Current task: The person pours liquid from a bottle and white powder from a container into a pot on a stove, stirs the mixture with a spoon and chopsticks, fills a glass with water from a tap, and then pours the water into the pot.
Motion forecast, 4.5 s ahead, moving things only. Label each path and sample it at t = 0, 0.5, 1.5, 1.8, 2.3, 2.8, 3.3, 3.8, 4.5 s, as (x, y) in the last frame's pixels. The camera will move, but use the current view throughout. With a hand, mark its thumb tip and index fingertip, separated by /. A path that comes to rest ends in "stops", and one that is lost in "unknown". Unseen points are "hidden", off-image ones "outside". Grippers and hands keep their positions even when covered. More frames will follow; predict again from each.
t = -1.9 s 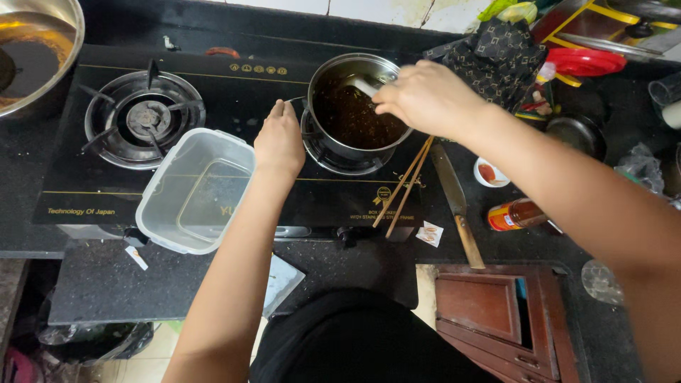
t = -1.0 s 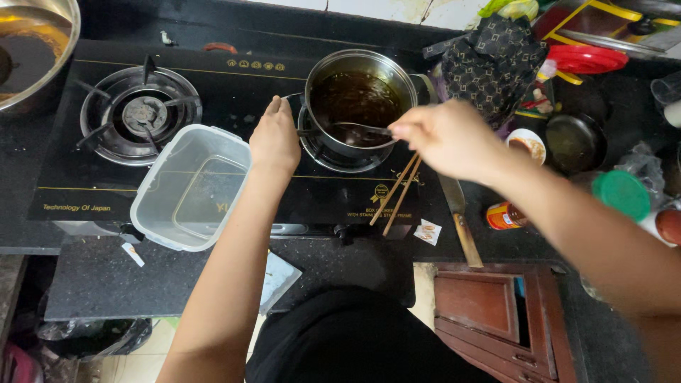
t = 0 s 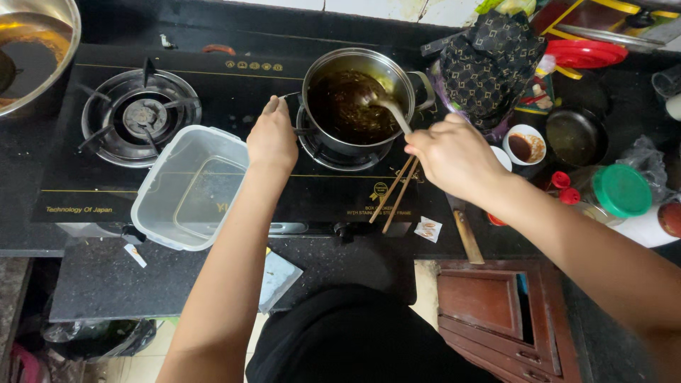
metal spoon: (396, 113) (350, 136) (367, 112) (376, 115) (386, 127) (381, 132) (368, 134) (351, 125) (354, 105)
right hand: (410, 151)/(416, 149) (368, 179)/(365, 165) (376, 153)/(374, 146) (382, 150)/(381, 143) (396, 168)/(398, 163) (391, 174)/(394, 172) (378, 175)/(377, 174) (361, 165)/(363, 165) (362, 148)/(362, 140)

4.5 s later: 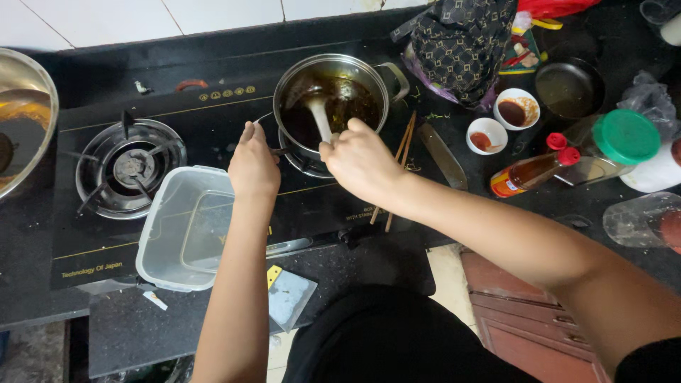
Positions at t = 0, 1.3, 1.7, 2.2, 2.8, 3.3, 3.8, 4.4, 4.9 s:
metal spoon: (321, 121) (311, 149) (330, 116) (364, 126) (355, 128) (360, 103) (357, 138) (354, 115) (346, 136)
left hand: (267, 161)/(255, 127) (269, 162)/(253, 128) (270, 162)/(254, 126) (266, 163)/(252, 127) (266, 144)/(237, 120) (253, 139)/(235, 124) (312, 204)/(278, 188) (309, 231)/(295, 210) (318, 236)/(312, 213)
right hand: (339, 162)/(337, 154) (318, 183)/(332, 185) (346, 147)/(346, 147) (391, 150)/(394, 145) (409, 125)/(395, 126) (415, 134)/(408, 121) (400, 131)/(391, 132) (419, 130)/(411, 120) (386, 162)/(380, 151)

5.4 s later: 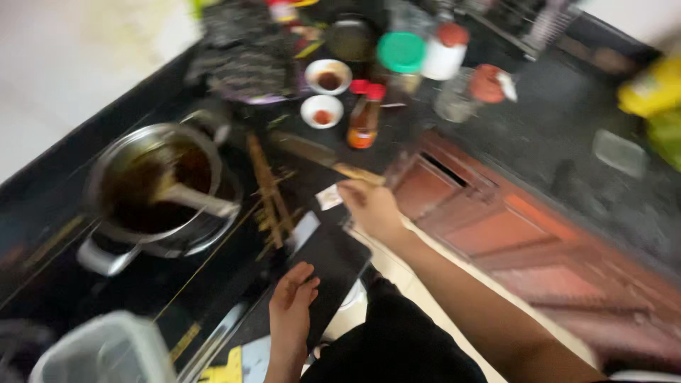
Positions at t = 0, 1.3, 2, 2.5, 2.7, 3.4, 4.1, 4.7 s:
clear rectangular plastic container: (101, 356) (101, 356) (101, 356) (101, 356) (101, 356) (36, 321) outside hidden
clear round cup: (458, 98) (399, 209) outside outside outside outside outside outside
left hand: (305, 283)/(304, 266) (412, 323)/(398, 307) outside outside outside outside outside outside
right hand: (340, 194)/(342, 185) (444, 199)/(433, 201) outside outside outside (95, 339)/(115, 324) outside unknown

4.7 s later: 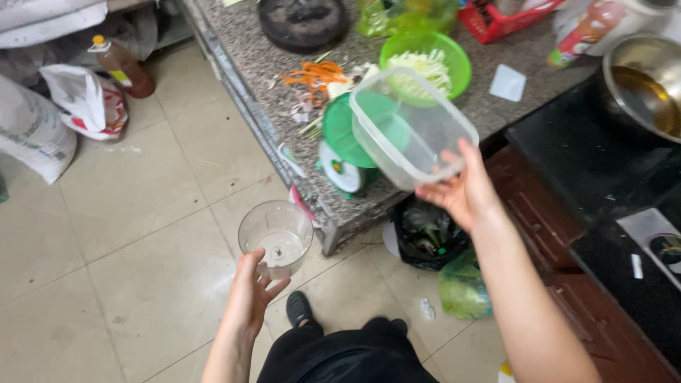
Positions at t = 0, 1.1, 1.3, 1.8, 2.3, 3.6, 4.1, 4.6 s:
clear rectangular plastic container: (412, 128) (405, 112) (405, 112) hidden hidden hidden hidden hidden
clear round cup: (276, 238) (305, 183) (343, 228) outside outside hidden hidden hidden
left hand: (260, 251)/(263, 249) (289, 179)/(295, 185) (327, 218)/(333, 223) outside outside unknown
right hand: (464, 142)/(442, 154) (502, 251)/(474, 240) (502, 374)/(477, 345) outside outside unknown

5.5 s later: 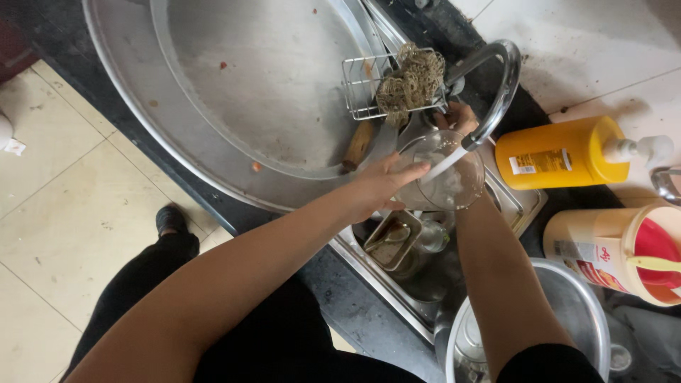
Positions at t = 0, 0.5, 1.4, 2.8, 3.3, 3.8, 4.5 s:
clear round cup: (441, 172) (435, 164) (434, 165) (427, 168) (426, 166) (426, 165) (421, 163)
faucet handle: (451, 117) (456, 108) (453, 109) (449, 117) (448, 113) (447, 112) (439, 111)
left hand: (427, 165)/(396, 157) (419, 161)/(389, 155) (413, 163)/(387, 160) (406, 168)/(388, 160) (406, 169)/(391, 160) (404, 169)/(380, 160) (401, 167)/(376, 159)
right hand: (439, 115)/(453, 106) (441, 106)/(459, 93) (443, 114)/(455, 95) (438, 117)/(452, 107) (438, 113)/(449, 103) (438, 113)/(447, 101) (432, 112)/(440, 100)

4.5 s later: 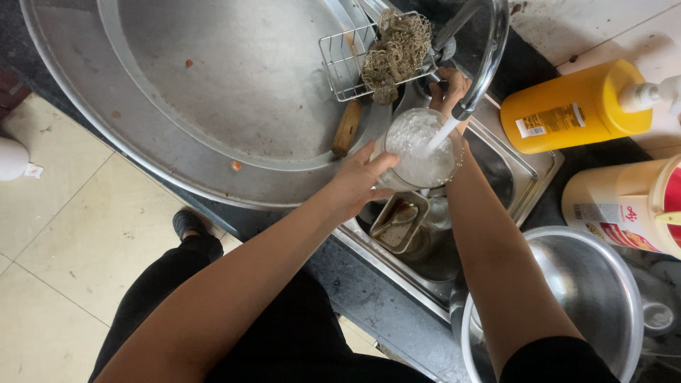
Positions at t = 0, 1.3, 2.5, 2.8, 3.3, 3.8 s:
clear round cup: (422, 149) (426, 158) outside outside outside outside
left hand: (400, 156)/(373, 146) (399, 166)/(383, 150) outside outside outside outside
right hand: (435, 87)/(443, 73) (451, 80)/(452, 87) (143, 306)/(131, 290) outside outside outside

